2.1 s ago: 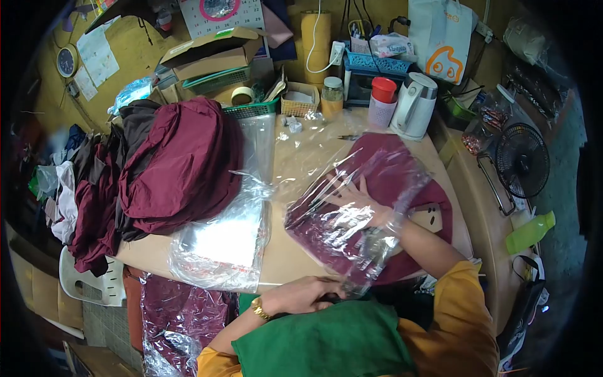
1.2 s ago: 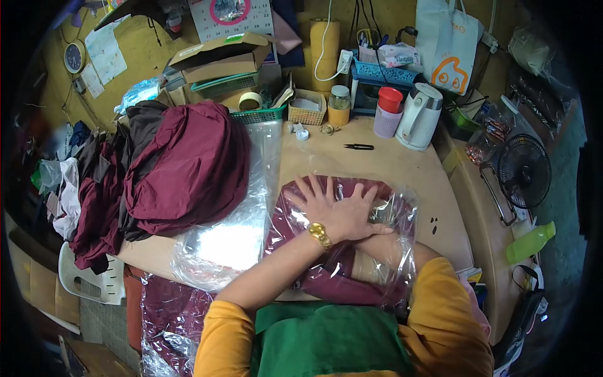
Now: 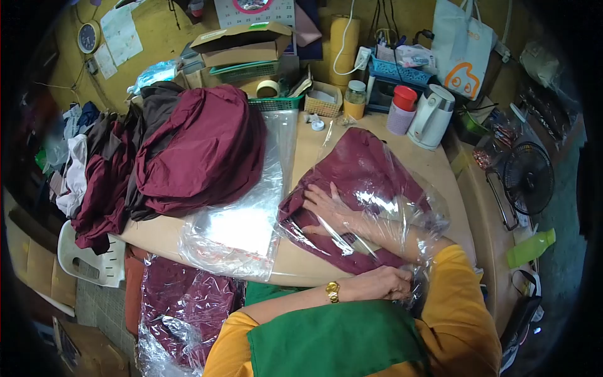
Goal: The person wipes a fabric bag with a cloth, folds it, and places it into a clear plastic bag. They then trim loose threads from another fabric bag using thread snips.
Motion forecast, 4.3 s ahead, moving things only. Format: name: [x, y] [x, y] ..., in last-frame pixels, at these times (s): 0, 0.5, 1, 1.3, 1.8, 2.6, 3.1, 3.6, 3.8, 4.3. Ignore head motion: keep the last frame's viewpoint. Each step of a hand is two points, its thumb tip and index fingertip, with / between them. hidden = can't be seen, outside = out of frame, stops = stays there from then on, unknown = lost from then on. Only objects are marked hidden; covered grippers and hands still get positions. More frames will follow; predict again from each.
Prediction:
maroon fabric shoulder bag: [351, 193] [365, 212] [369, 219] [360, 220] [350, 224] [298, 188] [306, 204] [305, 201] [302, 205] [385, 164]
clear plastic bag: [363, 203] [368, 219] [372, 222] [366, 222] [364, 228] [337, 190] [326, 209] [335, 202] [338, 206] [384, 136]
left hand: [397, 297]/[405, 295] [286, 245]/[285, 236] [307, 241]/[287, 219] [313, 243]/[300, 224] [309, 265]/[293, 241] [255, 240]/[230, 221] [315, 245]/[301, 214] [309, 244]/[296, 216] [310, 242]/[297, 214] [269, 217]/[273, 201]
right hand: [307, 233]/[306, 205] [318, 253]/[308, 218] [327, 221]/[328, 206] [330, 199]/[333, 174] [385, 238]/[376, 225] [441, 209]/[440, 212] [383, 173]/[391, 162] [431, 128]/[429, 127] [417, 177]/[417, 176] [351, 25]/[342, 22]

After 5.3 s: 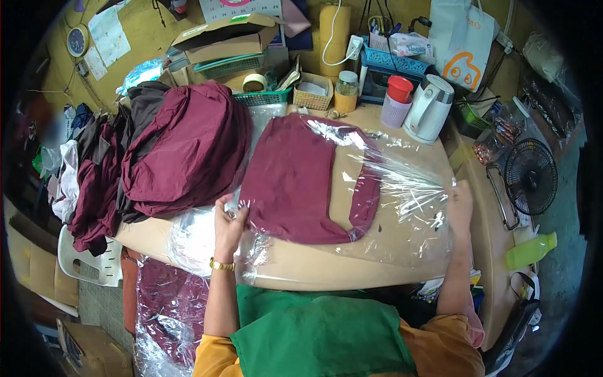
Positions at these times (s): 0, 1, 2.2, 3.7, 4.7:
maroon fabric shoulder bag: [297, 181] [301, 209] [290, 208] hidden [283, 230]
clear plastic bag: [339, 188] [330, 216] [308, 208] hidden [305, 220]
left hand: [245, 210]/[232, 195] [348, 271]/[359, 247] [242, 214]/[229, 197] unknown
right hand: [444, 190]/[444, 192] [305, 192]/[304, 182] [321, 226]/[301, 202] [396, 167]/[406, 155] [414, 195]/[417, 193]

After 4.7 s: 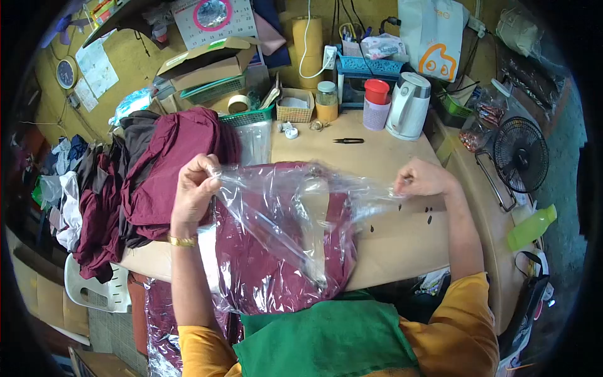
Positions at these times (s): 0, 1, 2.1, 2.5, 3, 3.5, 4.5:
left hand: [222, 180]/[218, 176] [205, 174]/[193, 181] [304, 229]/[310, 231] [311, 233]/[320, 221] [319, 219]/[324, 215] [316, 236]/[315, 232] [323, 229]/[318, 215]
right hand: [398, 191]/[402, 189] [406, 160]/[418, 157] [338, 179]/[338, 175] [311, 203]/[320, 195] [333, 190]/[300, 196] [334, 208]/[335, 197] [318, 214]/[321, 219]

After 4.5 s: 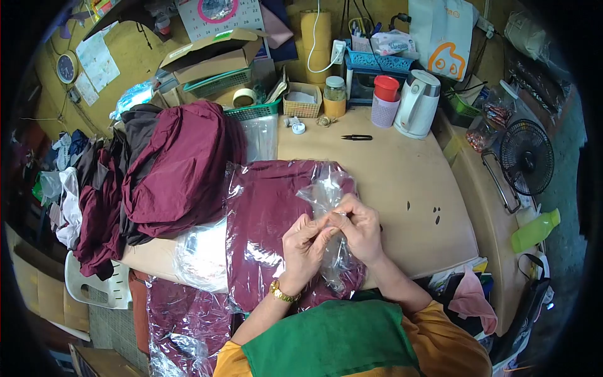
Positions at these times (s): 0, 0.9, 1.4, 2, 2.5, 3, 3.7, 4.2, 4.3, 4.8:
maroon fabric shoulder bag: [278, 234] [279, 235] [277, 234] [278, 233] [294, 227] [294, 227] [297, 229] [298, 230] [299, 230] [320, 220]
clear plastic bag: [294, 234] [297, 235] [294, 234] [296, 234] [324, 220] [326, 222] [330, 223] [332, 224] [333, 225] [353, 212]
left hand: [335, 230]/[330, 215] [338, 232]/[340, 225] [335, 235]/[331, 221] [337, 229]/[338, 225] [295, 232]/[280, 211] [294, 234]/[280, 213] unknown
right hand: [331, 214]/[333, 220] [341, 218]/[345, 215] [348, 227]/[345, 223] [349, 216]/[345, 220] [404, 211]/[409, 207] [421, 200]/[422, 201] [451, 165]/[454, 164] [427, 147]/[428, 144] [411, 169]/[408, 155] [445, 141]/[445, 135]

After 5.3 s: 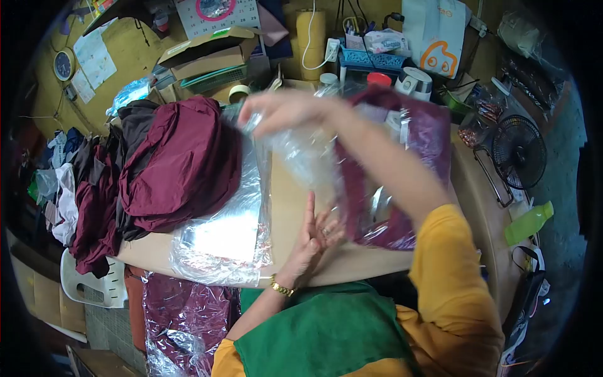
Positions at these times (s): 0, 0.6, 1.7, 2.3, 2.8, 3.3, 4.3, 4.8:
maroon fabric shoulder bag: [400, 170] [361, 202] [365, 206] [363, 206] [354, 210] [163, 293] [203, 333] [181, 312]
clear plastic bag: [372, 165] [306, 205] [308, 215] [309, 218] [297, 225] [152, 307] [195, 347] [180, 331]
left hand: [311, 236]/[315, 196] [226, 246]/[220, 236] [217, 233]/[194, 216] [267, 217]/[251, 195] [229, 228]/[197, 208] [114, 353]/[110, 348] [174, 339]/[160, 341] [151, 249]/[121, 229]
right hand: [255, 140]/[241, 124] [342, 163]/[349, 146] [338, 168]/[343, 147] [342, 263]/[341, 228] [401, 206]/[413, 189] [228, 250]/[220, 245] [225, 335]/[214, 321] [326, 145]/[329, 131]

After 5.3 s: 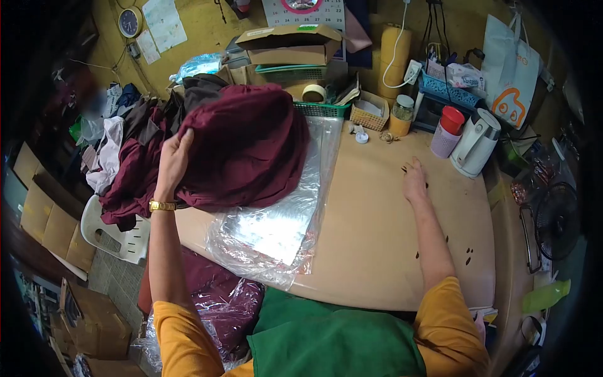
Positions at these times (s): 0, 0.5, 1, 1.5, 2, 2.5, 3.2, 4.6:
maroon fabric bag with dark lining: [243, 144] [337, 236] [347, 239] [360, 240] [381, 237] [391, 241] stops
black thread snips: [413, 175] [448, 205] [397, 230] [463, 203] [380, 252] [364, 231] [347, 239] [323, 245]
left hand: [193, 131]/[197, 144] [363, 294]/[370, 269] [316, 265]/[309, 241] [344, 272]/[332, 239] [289, 218]/[290, 214] [311, 249]/[302, 220] [308, 248]/[310, 235] [299, 236]/[305, 242]
right hand: [407, 173]/[407, 166] [442, 185]/[441, 185] [384, 234]/[388, 224] [461, 206]/[462, 197] [376, 254]/[378, 243] [348, 230]/[352, 230] [332, 235]/[338, 234] [333, 252]/[328, 232]

